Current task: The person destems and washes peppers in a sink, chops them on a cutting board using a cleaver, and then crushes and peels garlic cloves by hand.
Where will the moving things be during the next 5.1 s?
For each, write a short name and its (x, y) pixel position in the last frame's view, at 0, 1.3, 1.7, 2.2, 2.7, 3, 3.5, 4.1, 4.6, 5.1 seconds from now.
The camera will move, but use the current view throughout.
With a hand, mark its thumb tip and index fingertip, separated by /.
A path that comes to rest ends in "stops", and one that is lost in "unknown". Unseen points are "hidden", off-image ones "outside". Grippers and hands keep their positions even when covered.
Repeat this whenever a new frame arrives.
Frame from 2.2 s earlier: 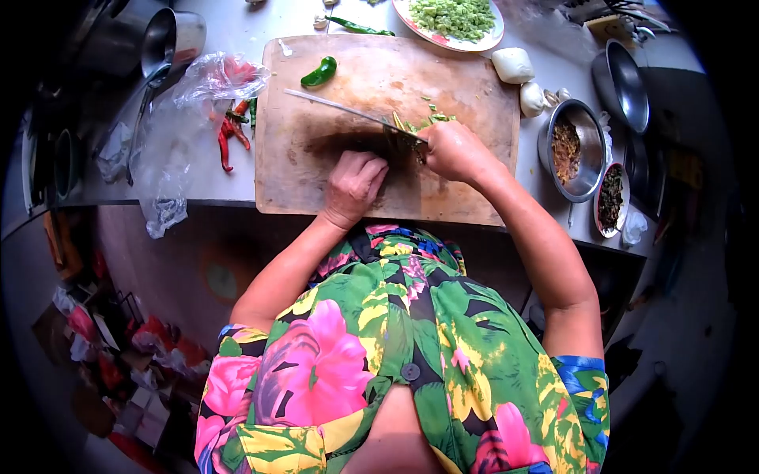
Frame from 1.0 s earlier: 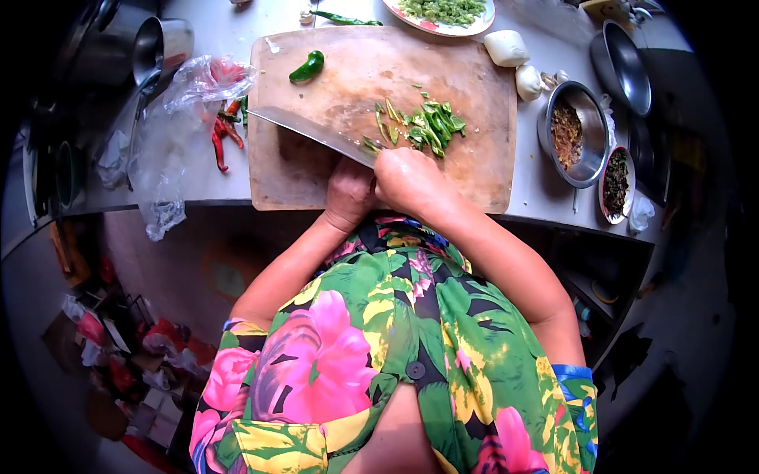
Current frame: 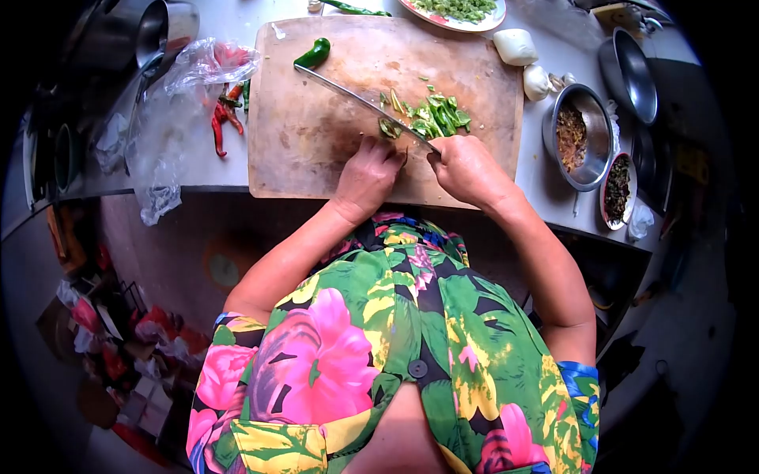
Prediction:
cleaver with red wooden handle: (370, 108) (377, 125) (379, 130) (391, 124) (428, 110) (387, 138) (381, 145) (369, 119) (378, 114) (371, 142)
green pepper piece: (390, 133) (403, 150) (403, 151) (395, 158) hidden hidden hidden hidden hidden hidden
short glossy green pepper piece: (314, 55) (314, 55) (314, 55) (314, 55) (345, 76) (375, 152) (377, 146) (377, 143) (383, 141) (379, 147)
left hand: (394, 166)/(400, 156) (397, 169)/(403, 155) (391, 171)/(403, 158) (339, 127)/(339, 117) (345, 88)/(343, 65) (378, 166)/(388, 150) stops
right hand: (440, 161)/(437, 163) (436, 179)/(432, 180) (437, 184)/(435, 186) (433, 192)/(437, 193) (451, 175)/(458, 189) (439, 195)/(439, 192) (437, 196)/(440, 195) (421, 167)/(424, 171) (437, 167)/(437, 171) (436, 191)/(437, 191)

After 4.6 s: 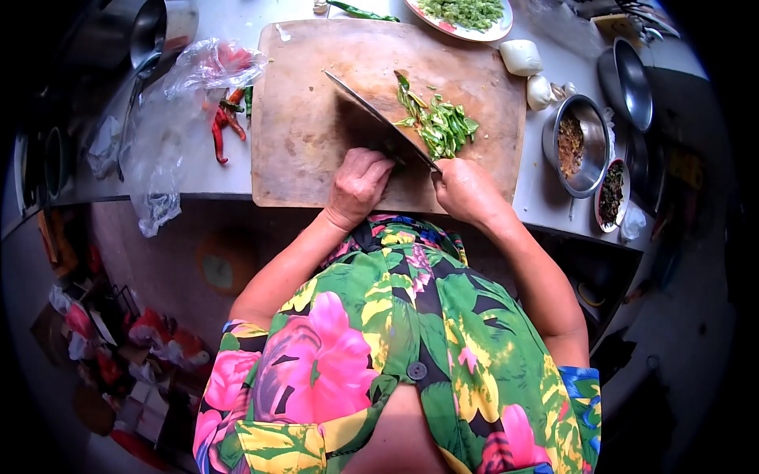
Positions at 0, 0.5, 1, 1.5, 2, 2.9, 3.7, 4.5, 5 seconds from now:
cleaver with red wooden handle: (384, 124) (378, 154) (367, 156) (374, 134) (365, 136) (367, 159) (378, 180) (394, 170) (392, 151)
left hand: (386, 170)/(391, 165) (384, 174)/(391, 162) (379, 177)/(391, 164) (383, 175)/(391, 165) (382, 176)/(391, 165) (385, 181)/(392, 175) (309, 178)/(299, 164) (353, 187)/(345, 186) (354, 166)/(344, 163)
right hand: (442, 179)/(441, 182) (441, 202)/(442, 202) (436, 200)/(433, 199) (431, 187)/(431, 190) (418, 184)/(421, 185) (428, 197)/(434, 204) (446, 206)/(448, 203) (443, 167)/(449, 168) (439, 150)/(443, 152)

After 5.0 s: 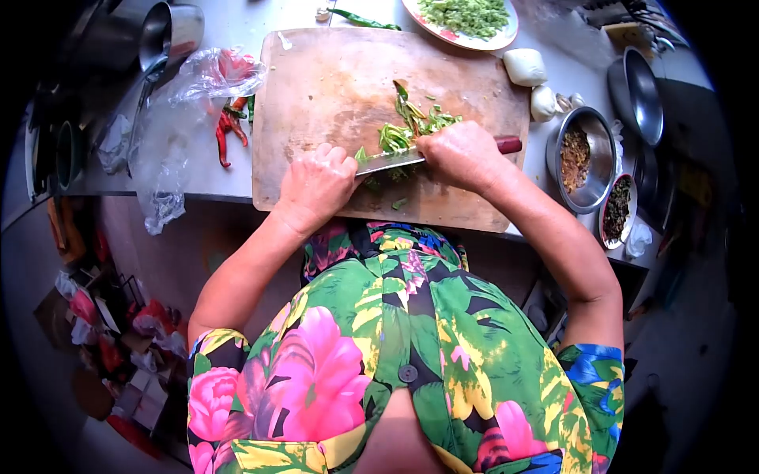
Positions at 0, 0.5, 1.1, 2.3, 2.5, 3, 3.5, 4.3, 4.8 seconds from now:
cleaver with red wooden handle: (391, 161) (440, 153) (451, 138) (440, 103) (419, 111) (458, 139) (429, 174) (424, 134) (423, 148)
pile of chopped green pepper: (417, 127) (417, 127) (417, 127) (417, 127) (417, 127) (424, 149) (425, 140) stops
left hand: (352, 174)/(343, 171) (401, 153)/(394, 149) (426, 137)/(404, 126) (337, 140)/(330, 116) (323, 104)/(315, 74) (335, 148)/(321, 120) (386, 184)/(383, 182) (377, 137)/(366, 134) (371, 149)/(360, 146)
right hand: (439, 161)/(443, 163) (488, 165)/(493, 169) (492, 154)/(498, 159) (478, 162)/(476, 163) (474, 154)/(477, 156) (492, 197)/(491, 193) (484, 173)/(481, 168) (481, 142)/(485, 144) (479, 158)/(483, 161)

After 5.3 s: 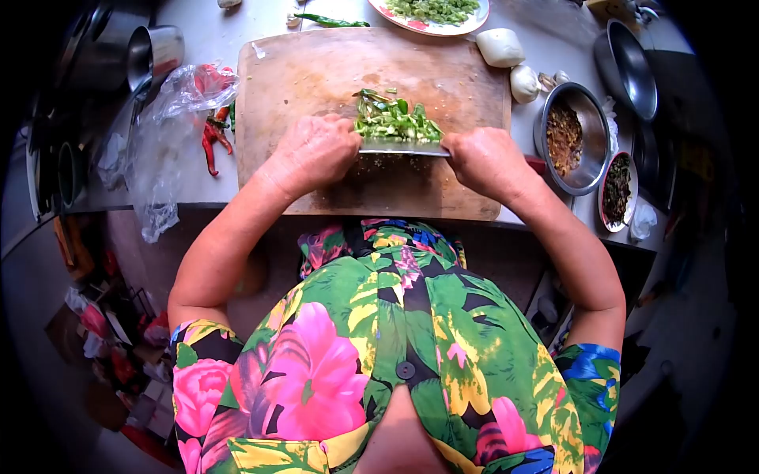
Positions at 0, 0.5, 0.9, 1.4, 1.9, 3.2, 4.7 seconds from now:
cleaver with red wooden handle: (401, 147) (408, 123) (405, 92) (401, 120) (479, 125) outside (397, 75)
pile of chopped green pepper: (397, 128) (397, 128) (397, 128) (397, 128) (397, 128) outside outside
left hand: (346, 154)/(338, 153) (359, 124)/(353, 126) (359, 99)/(343, 96) (354, 125)/(344, 124) (340, 144)/(319, 106) outside (389, 83)/(351, 19)
right hand: (458, 156)/(462, 159) (458, 133)/(463, 131) (461, 95)/(466, 98) (455, 128)/(459, 129) (487, 190)/(499, 211) (462, 48)/(472, 68) (417, 139)/(429, 169)

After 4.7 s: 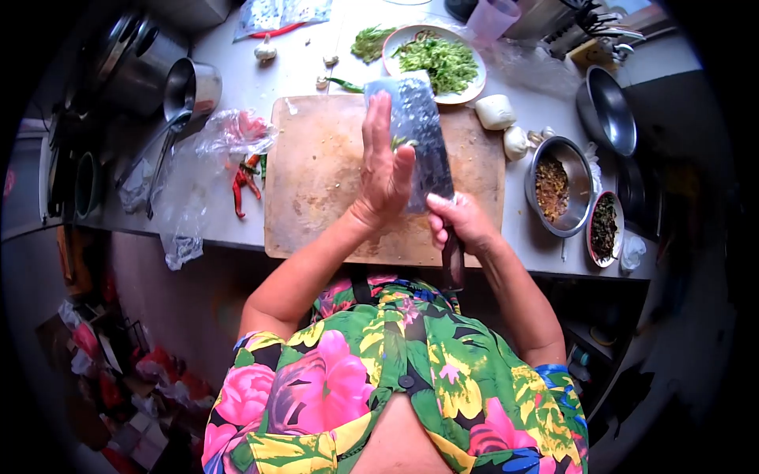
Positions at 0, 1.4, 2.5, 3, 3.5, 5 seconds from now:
cleaver with red wooden handle: (415, 142) (433, 153) (422, 168) stops
partial garlic bulb: (534, 139) (534, 139) (544, 109) (412, 196) (413, 207) (385, 213)
scrap of garlic skin: hidden hidden hidden hidden (467, 237) (522, 303)
left hand: (415, 151)/(384, 95) (467, 51)/(453, 36) (391, 166)/(388, 137) (407, 180)/(417, 192) (403, 178)/(428, 191) (389, 218)/(388, 199)
right hand: (428, 195)/(438, 220) (472, 218)/(483, 176) (544, 107)/(548, 99) (411, 184)/(421, 191) (474, 213)/(466, 223) (542, 301)/(531, 299)

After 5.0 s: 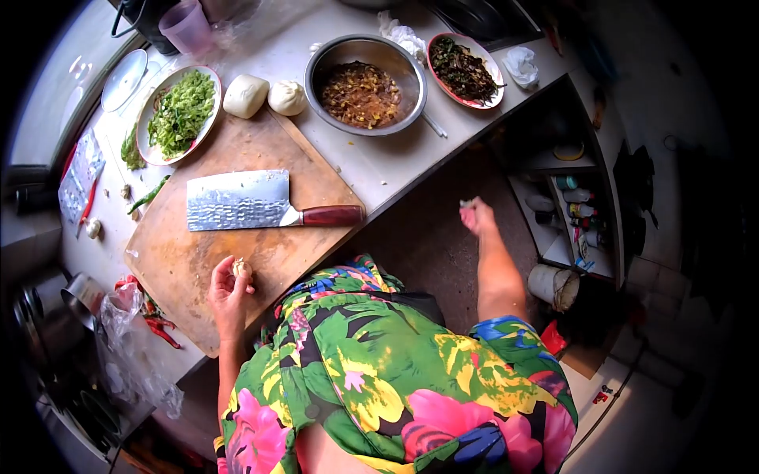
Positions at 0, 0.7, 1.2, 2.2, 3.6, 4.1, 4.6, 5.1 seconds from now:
cleaver with red wooden handle: (243, 200) (236, 200) (226, 245) (203, 277) (238, 217) stops
partial garlic bulb: (241, 268) (230, 279) (222, 270) (225, 268) (208, 254) stops
left hand: (244, 271)/(233, 255) (230, 283)/(218, 280) (227, 277)/(218, 276) (227, 277)/(217, 275) (200, 260)/(196, 239) (129, 214)/(123, 208) (125, 217)/(121, 210) (136, 210)/(131, 202)
right hand: (483, 186)/(474, 192) (303, 225)/(294, 208) (280, 267)/(282, 253) (234, 279)/(256, 275) (288, 243)/(313, 259) (290, 245)/(315, 261) (286, 245)/(311, 260) (283, 240)/(310, 256)

